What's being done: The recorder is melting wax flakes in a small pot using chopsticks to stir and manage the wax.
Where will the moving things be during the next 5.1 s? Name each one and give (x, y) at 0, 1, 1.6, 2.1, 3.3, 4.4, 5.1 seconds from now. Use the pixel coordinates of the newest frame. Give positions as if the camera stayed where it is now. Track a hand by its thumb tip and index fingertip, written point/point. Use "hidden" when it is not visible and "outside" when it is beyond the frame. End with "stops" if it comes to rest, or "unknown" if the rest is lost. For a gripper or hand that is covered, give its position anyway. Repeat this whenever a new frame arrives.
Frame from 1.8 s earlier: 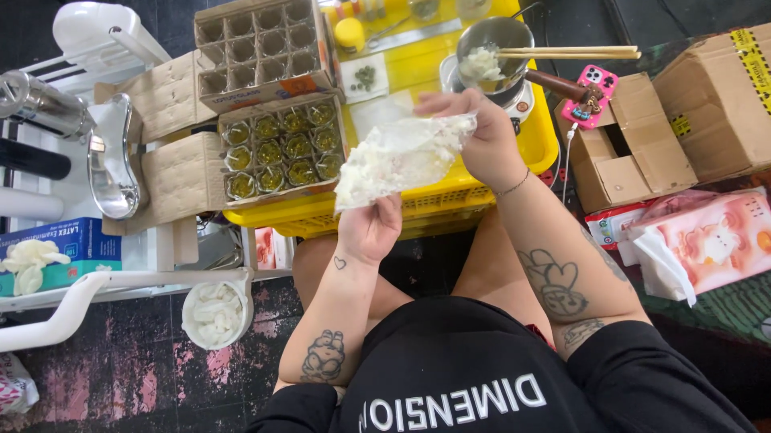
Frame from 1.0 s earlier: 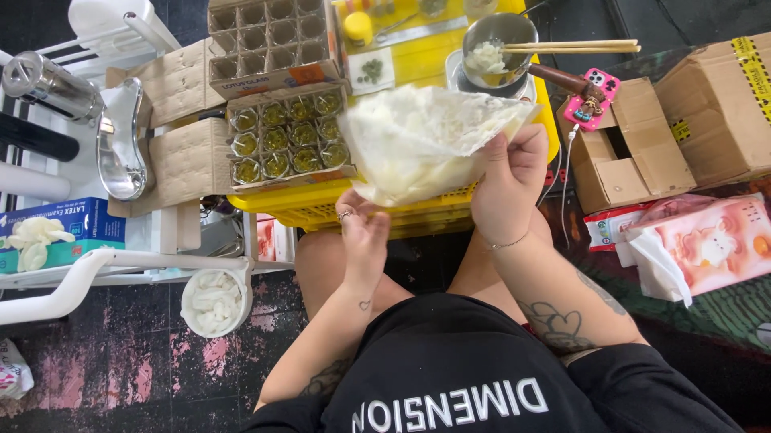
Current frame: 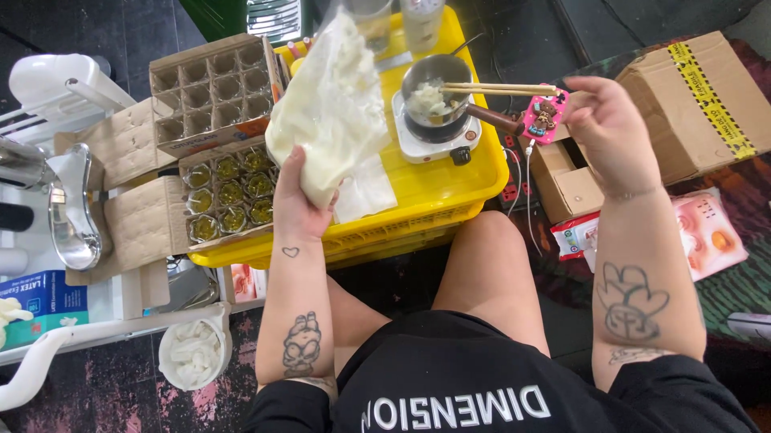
clear plastic bag of wax flakes: (328, 108) (346, 123) (353, 98) (365, 105) (370, 109) (369, 113) (375, 118)
pair of wooden chopsticks: (500, 89) (487, 65) (528, 53) (523, 70) (516, 88) (523, 81) (499, 91)
left hand: (296, 150)/(315, 139) (315, 142)/(330, 141) (318, 113)/(325, 111) (332, 113)/(335, 100) (338, 115)/(339, 100) (334, 119)/(342, 107) (341, 120)/(353, 108)
right hand: (574, 107)/(572, 82) (483, 80)/(486, 75) (571, 34)/(552, 76) (561, 79)/(543, 113) (518, 99)/(521, 118) (524, 106)/(530, 116) (486, 122)/(501, 126)

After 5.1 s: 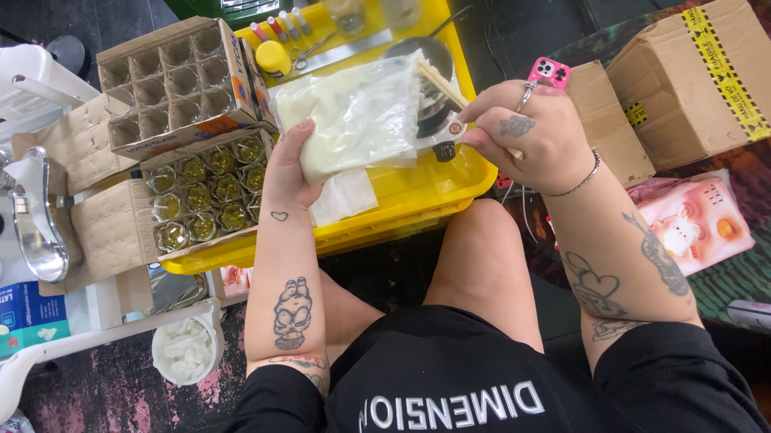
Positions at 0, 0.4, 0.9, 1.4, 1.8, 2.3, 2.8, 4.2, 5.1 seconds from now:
clear plastic bag of wax flakes: (347, 115) (342, 111) (345, 115) (339, 114) (343, 119) (341, 113) (338, 111) (337, 110) (331, 106)
pair of wooden chopsticks: (467, 108) (488, 105) (473, 112) (489, 102) (468, 109) (487, 105) (492, 98) (487, 120) (477, 113)
left hand: (308, 123)/(323, 105) (300, 122)/(317, 106) (305, 124)/(313, 103) (298, 123)/(308, 101) (302, 123)/(311, 101) (301, 120)/(307, 96) (298, 121)/(306, 98) (297, 123)/(304, 96) (290, 121)/(304, 100)
right hand: (462, 131)/(480, 135) (493, 124)/(504, 126) (471, 124)/(487, 130) (488, 106)/(505, 120) (466, 113)/(478, 124) (502, 100)/(508, 121) (508, 91)/(513, 118) (484, 136)/(507, 142) (468, 127)/(490, 134)

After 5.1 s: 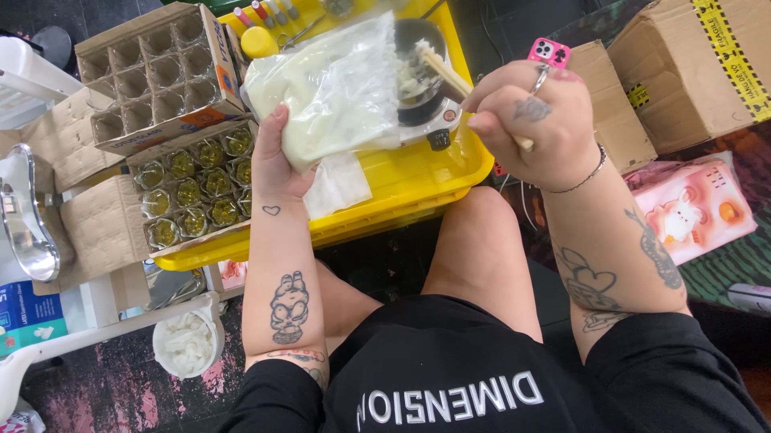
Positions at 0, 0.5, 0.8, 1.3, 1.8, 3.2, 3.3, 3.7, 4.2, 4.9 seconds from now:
clear plastic bag of wax flakes: (323, 93) (335, 101) (333, 100) (335, 101) (335, 89) (341, 76) (341, 76) (338, 74) (339, 76) (326, 73)
pair of wooden chopsticks: (472, 96) (458, 66) (440, 85) (450, 63) (444, 94) (499, 32) (502, 34) (489, 58) (495, 32) (503, 32)
left hand: (280, 109)/(295, 87) (290, 115)/(306, 92) (291, 114)/(307, 89) (290, 111)/(306, 88) (294, 99)/(303, 73) (296, 82)/(312, 82) (297, 80)/(314, 81) (293, 81)/(312, 81) (295, 86)/(311, 86) (286, 82)/(305, 86)
right hand: (463, 111)/(486, 118) (452, 63)/(461, 75) (427, 91)/(445, 96) (445, 51)/(454, 58) (425, 98)/(439, 91) outside/(514, 7) outside/(516, 15) (528, 22)/(506, 32) outside/(505, 8) outside/(519, 17)

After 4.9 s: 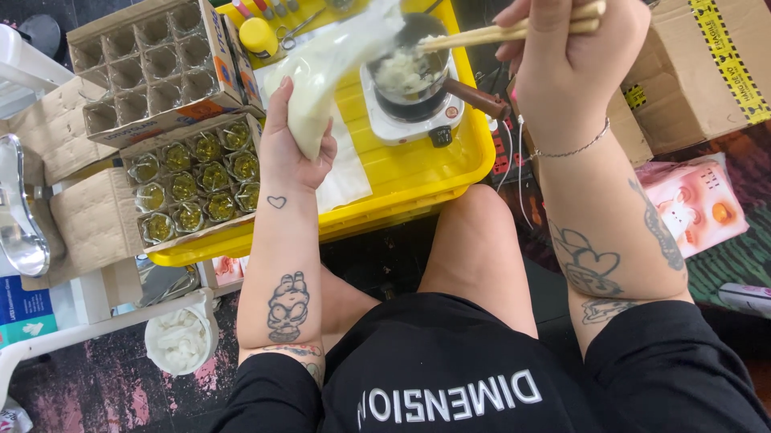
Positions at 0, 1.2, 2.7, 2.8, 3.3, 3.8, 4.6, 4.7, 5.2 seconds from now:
clear plastic bag of wax flakes: (325, 70) (331, 87) (326, 98) (329, 98) (324, 96) (325, 97) stops
pair of wooden chopsticks: (508, 31) (499, 76) (474, 97) (463, 94) (471, 96) (478, 94) (476, 102) (465, 100) (486, 103)
left hand: (285, 79)/(304, 83) (295, 94)/(313, 97) (285, 104)/(299, 105) (287, 106)/(300, 106) stops
right hand: outside/(525, 16) (534, 78)/(514, 71) (468, 116)/(475, 98) (441, 120)/(457, 96) (458, 117)/(474, 99) (482, 104)/(485, 93) (478, 124)/(482, 103) (449, 129)/(460, 102) (480, 132)/(489, 105)

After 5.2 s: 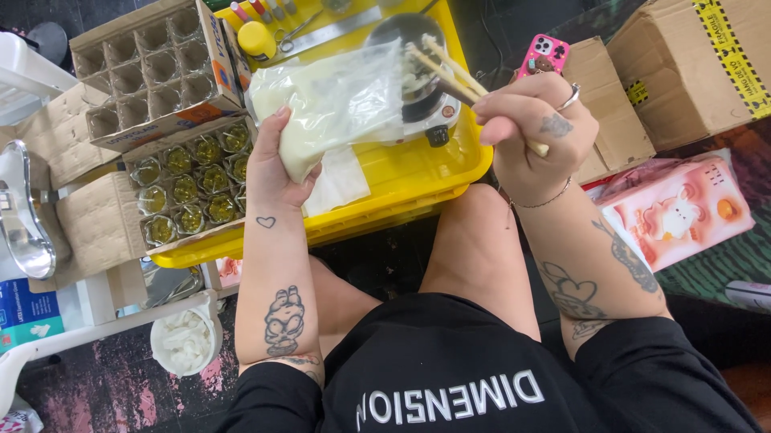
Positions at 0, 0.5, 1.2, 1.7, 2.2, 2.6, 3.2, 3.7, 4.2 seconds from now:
pair of wooden chopsticks: (481, 100) (481, 99) (487, 105) (473, 117) (496, 106) (514, 116) (470, 145) (467, 134) (492, 88)
left hand: (283, 110)/(297, 104) (282, 113)/(299, 99) (285, 116)/(296, 96) (284, 117)/(297, 94) (281, 118)/(297, 99) (282, 117)/(296, 98) (273, 109)/(294, 97) stops
right hand: (475, 129)/(484, 102) (475, 113)/(487, 100) (476, 131)/(489, 108) (451, 146)/(470, 123) (519, 137)/(512, 107) (554, 151)/(536, 120) (450, 185)/(460, 153) (438, 190)/(454, 157) (510, 89)/(500, 80)

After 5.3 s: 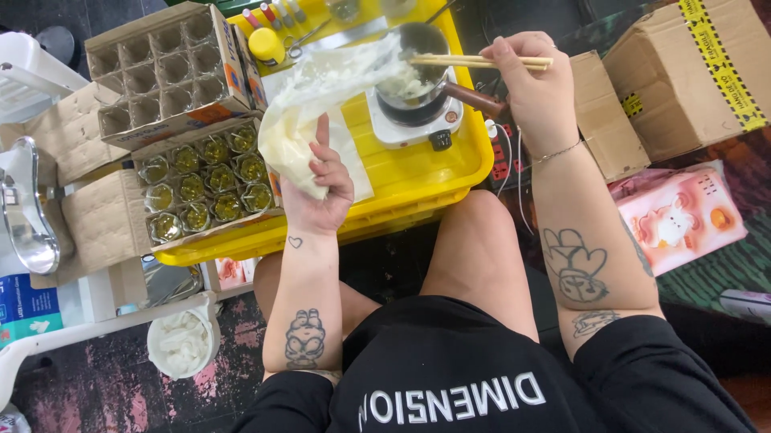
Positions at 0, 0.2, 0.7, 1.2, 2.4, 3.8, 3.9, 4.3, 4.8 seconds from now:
clear plastic bag of wax flakes: (313, 108) (312, 104) (318, 137) (340, 192) (347, 215) (370, 205) (373, 200) (374, 200) (381, 204)
pair of wooden chopsticks: (479, 61) (478, 57) (415, 61) stops
left hand: (289, 140)/(323, 117) (292, 141)/(323, 119) (314, 165)/(354, 143) (349, 214)/(399, 212) (272, 220)/(292, 209) (283, 219)/(295, 211) (286, 213)/(299, 213) (306, 219)/(315, 182) (319, 213)/(331, 194)
right hand: (496, 46)/(487, 57) (508, 49)/(507, 36) (435, 169)/(446, 155) (384, 162)/(382, 152) (404, 191)/(403, 159) (452, 156)/(456, 161) (454, 156)/(459, 161) (458, 166)/(464, 166) (457, 170)/(452, 169)

